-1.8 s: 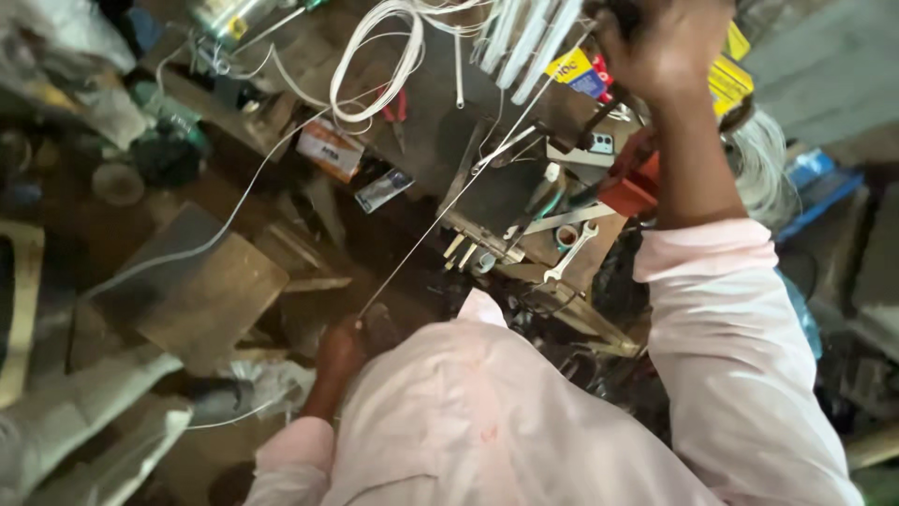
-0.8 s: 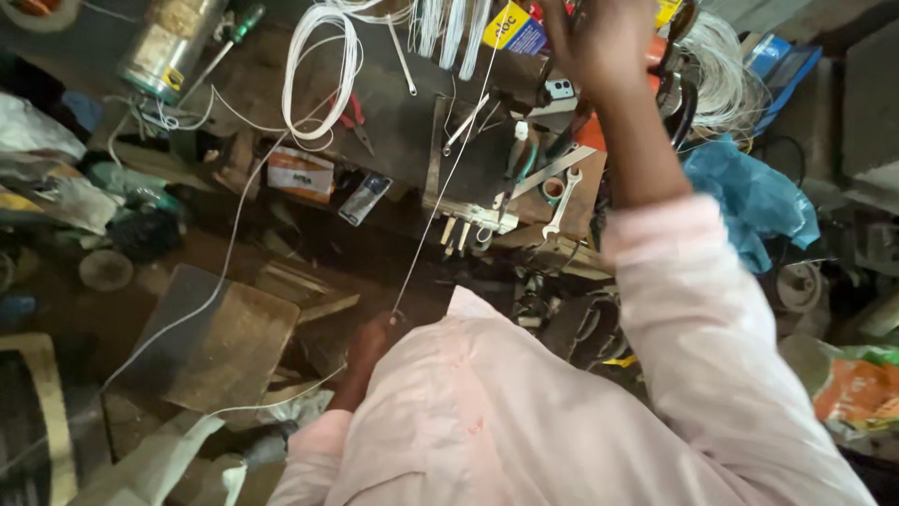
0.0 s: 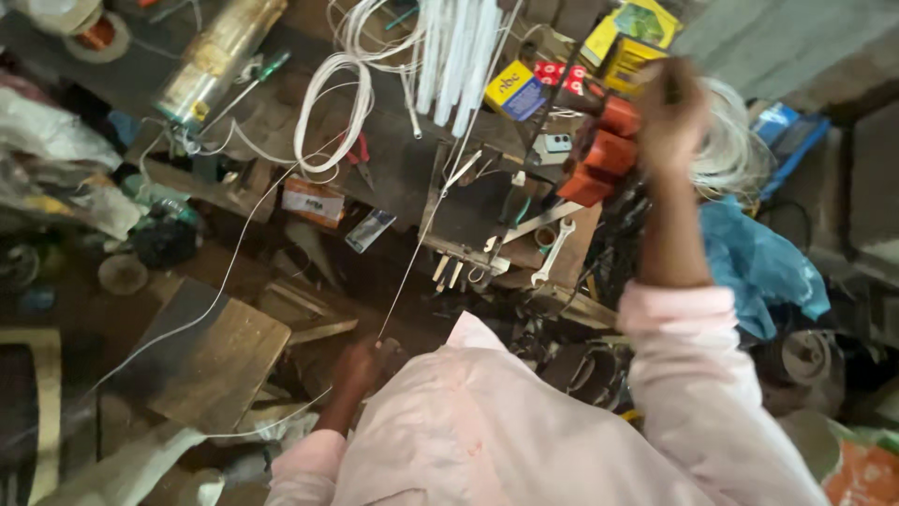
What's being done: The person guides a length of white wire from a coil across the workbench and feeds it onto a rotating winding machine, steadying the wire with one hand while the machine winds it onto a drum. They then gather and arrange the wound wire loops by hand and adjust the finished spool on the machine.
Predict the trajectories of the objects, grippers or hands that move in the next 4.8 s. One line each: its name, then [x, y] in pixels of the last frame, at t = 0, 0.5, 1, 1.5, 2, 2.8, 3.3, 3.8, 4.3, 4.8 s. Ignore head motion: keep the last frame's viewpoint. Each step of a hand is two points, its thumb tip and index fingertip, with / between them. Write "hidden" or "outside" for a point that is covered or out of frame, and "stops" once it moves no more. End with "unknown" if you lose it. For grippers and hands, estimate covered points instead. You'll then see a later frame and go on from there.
white wire strand: [413, 263] [442, 261] [441, 220] [410, 255] [398, 276] [417, 361] [424, 310] [415, 279] [418, 276] [423, 287]
stepped winding drum with white wire loops: [466, 59] [482, 72] [465, 81] [466, 105] [466, 70] [462, 116] [507, 87] [481, 89] [476, 97] [473, 112]
black crank handwheel: [639, 201] [655, 198] [655, 198] [646, 195] [642, 195] [654, 188] [665, 183] [662, 188] stops
left hand: [387, 342]/[378, 337] [401, 271]/[398, 252] [436, 249]/[439, 246] [390, 343]/[390, 336] [359, 388]/[361, 378] outside [393, 427]/[392, 417] [396, 356]/[391, 356] [399, 349]/[397, 344] [406, 354]/[398, 365]
right hand: [647, 73]/[643, 69] [469, 219]/[467, 214] [545, 185]/[500, 182] [568, 145]/[534, 133] [523, 173]/[523, 169] [541, 158]/[523, 146] [590, 160]/[571, 142] [690, 87]/[698, 51] [699, 50]/[694, 65] [654, 193]/[670, 184]

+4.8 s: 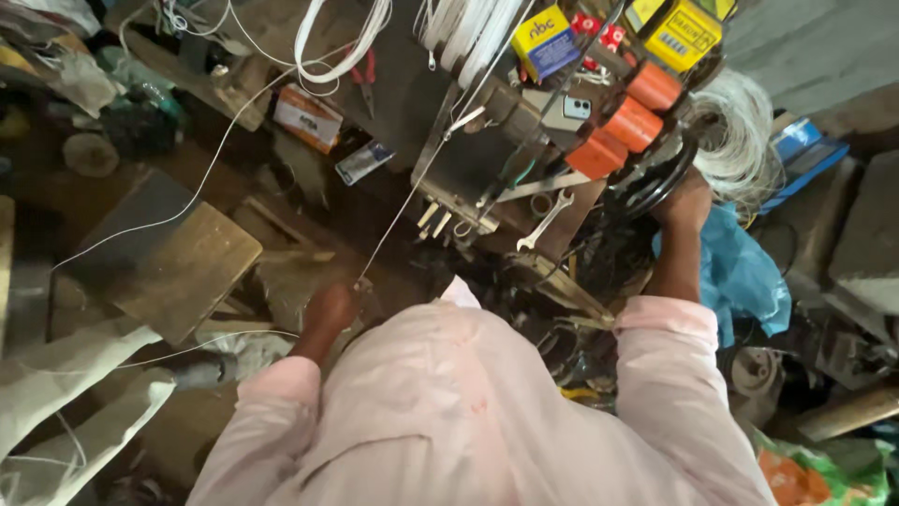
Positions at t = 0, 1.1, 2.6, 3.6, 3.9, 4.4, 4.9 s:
white wire strand: [393, 225] [413, 202] [418, 182] [427, 166] [430, 172] [422, 170] [430, 166]
stepped winding drum with white wire loops: [483, 45] outside [495, 21] [502, 22] [495, 42] [496, 25] [503, 26]
left hand: [362, 288]/[352, 298] [385, 255]/[392, 243] [387, 234]/[392, 217] [397, 217]/[400, 194] [397, 228]/[402, 203] [392, 224]/[399, 201] [401, 220]/[408, 194]
right hand: [649, 177]/[667, 171] [645, 222]/[660, 213] [630, 216]/[649, 211] [648, 151]/[666, 140] [621, 191]/[634, 176] [653, 207]/[669, 203] [677, 151]/[696, 155]

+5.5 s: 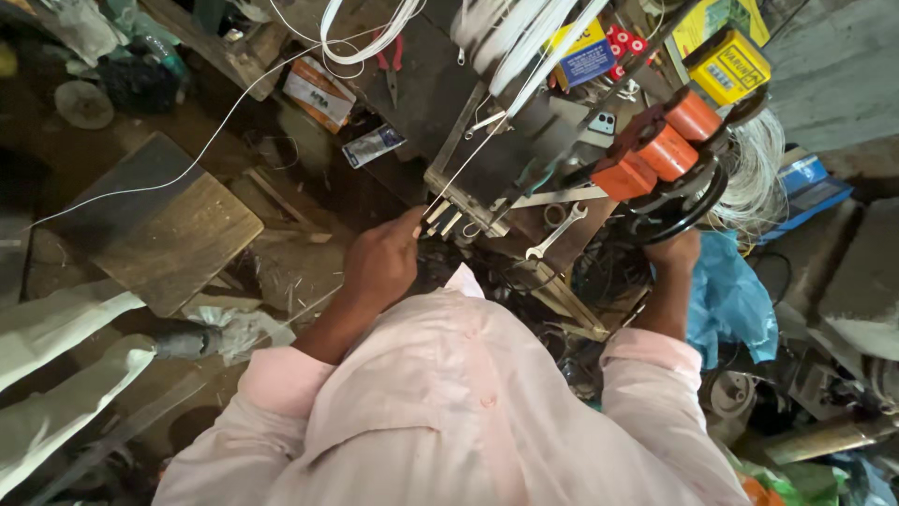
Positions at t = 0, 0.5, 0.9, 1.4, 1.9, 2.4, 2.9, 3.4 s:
white wire strand: [451, 183] [455, 178] [458, 175] [455, 178] [456, 177] [470, 156] [378, 214] [359, 242]
stepped winding drum with white wire loops: [525, 59] [531, 40] [535, 60] [519, 63] [528, 45] [517, 52] [546, 17] outside
left hand: [414, 235]/[424, 206] [416, 231]/[427, 201] [428, 223]/[436, 194] [426, 229]/[434, 201] [423, 233]/[432, 207] [441, 201]/[458, 168] [473, 171]/[485, 133] [463, 191]/[469, 157]
right hand: [635, 221]/[655, 211] [668, 241]/[681, 239] [710, 201]/[718, 204] [667, 191]/[687, 188] [643, 245]/[657, 240] [681, 240]/[689, 228] unknown

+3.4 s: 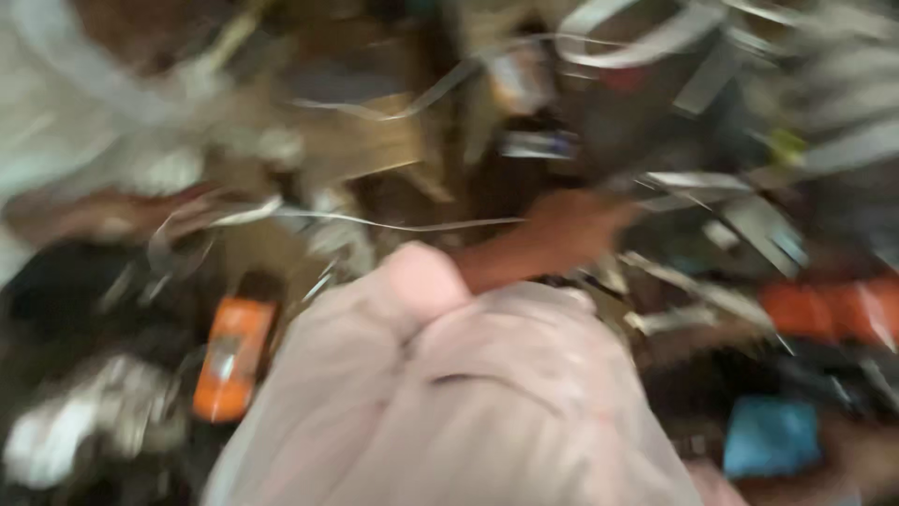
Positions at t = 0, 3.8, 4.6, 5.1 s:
white wire strand: [485, 222] [500, 185] stops
stepped winding drum with white wire loops: [850, 98] [824, 135] [804, 127] [818, 107]
left hand: [612, 233]/[638, 205] outside [324, 368]/[344, 384] [258, 355]/[300, 335]
right hand: [843, 406]/[872, 399] outside outside outside

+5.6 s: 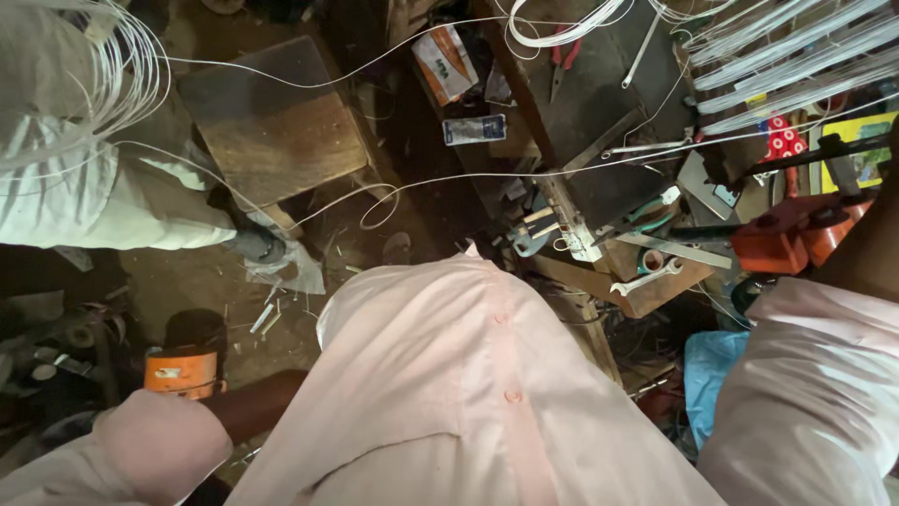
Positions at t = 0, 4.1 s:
white wire strand: [499, 176] [636, 181]
stepped winding drum with white wire loops: [789, 67] [844, 76]
left hand: [316, 422]/[357, 386] [683, 204]/[690, 176]
right hand: outside/[895, 30] outside

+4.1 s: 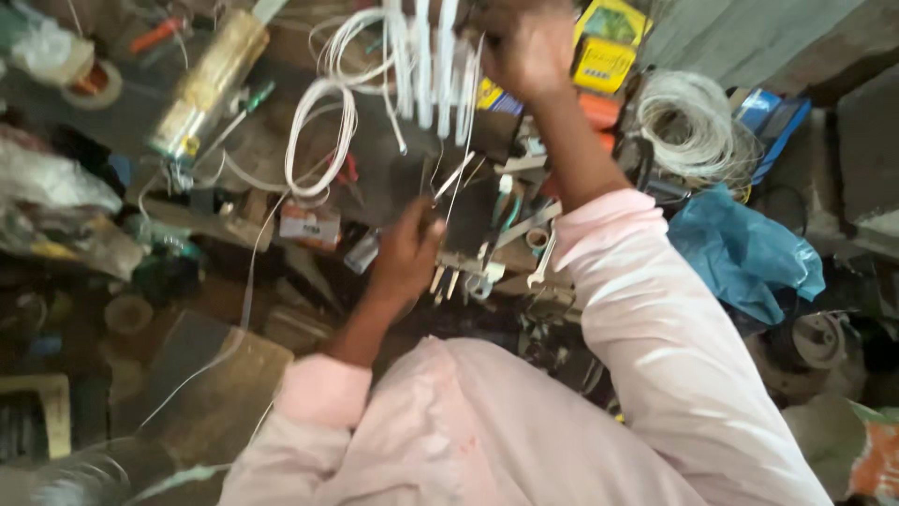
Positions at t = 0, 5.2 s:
left hand: [439, 222]/[430, 198] [453, 260]/[454, 248]

